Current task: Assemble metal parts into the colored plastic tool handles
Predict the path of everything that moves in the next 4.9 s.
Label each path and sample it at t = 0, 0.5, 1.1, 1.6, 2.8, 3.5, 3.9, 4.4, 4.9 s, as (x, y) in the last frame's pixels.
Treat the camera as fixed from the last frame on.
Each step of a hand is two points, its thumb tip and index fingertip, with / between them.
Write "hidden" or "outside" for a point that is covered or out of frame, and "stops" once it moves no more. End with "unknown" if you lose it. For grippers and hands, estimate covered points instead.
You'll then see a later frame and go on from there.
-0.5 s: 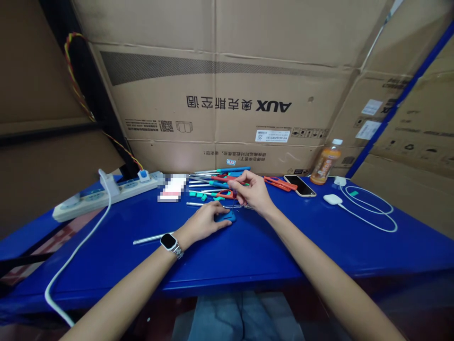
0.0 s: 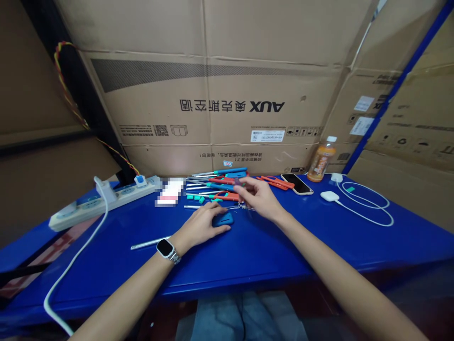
small screwdriver with clear purple handle: (239, 189) (246, 210) (250, 218) (250, 218) (250, 218) (250, 218) hidden hidden hidden
blue-handled tool with metal tube: (223, 220) (219, 222) (225, 173) (226, 174) stops
red plastic handle half: (277, 181) (277, 181) (277, 181) (277, 181) (276, 177) (262, 187) (219, 217) stops
red plastic handle half: (276, 185) (276, 185) (276, 185) (276, 185) (275, 182) (259, 192) (218, 222) stops
left hand: (229, 227)/(227, 212) (217, 227)/(219, 219) (215, 176)/(222, 170) (214, 180)/(219, 179) (263, 182)/(268, 177) (250, 198)/(254, 185) (217, 228)/(218, 213) (217, 228)/(220, 213) (217, 222)/(222, 212)
right hand: (235, 191)/(233, 191) (239, 213)/(240, 210) (233, 176)/(233, 173) (233, 178)/(232, 172) (276, 186)/(276, 180) (260, 199)/(254, 187) (225, 227)/(217, 214) (227, 222)/(219, 213) (227, 222)/(218, 215)

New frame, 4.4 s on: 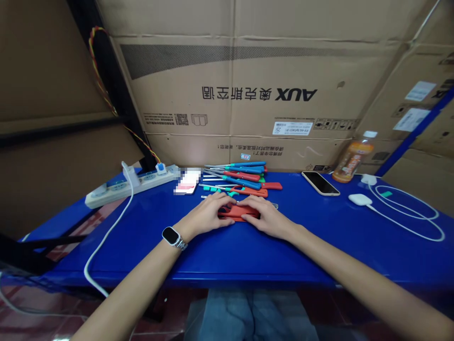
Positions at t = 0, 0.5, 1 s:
red plastic handle half: (237, 210) (236, 209) (229, 188)
left hand: (234, 220)/(236, 206) (234, 214)/(239, 204) (217, 190)/(218, 194)
right hand: (244, 215)/(236, 206) (244, 215)/(235, 207) (243, 217)/(245, 213)

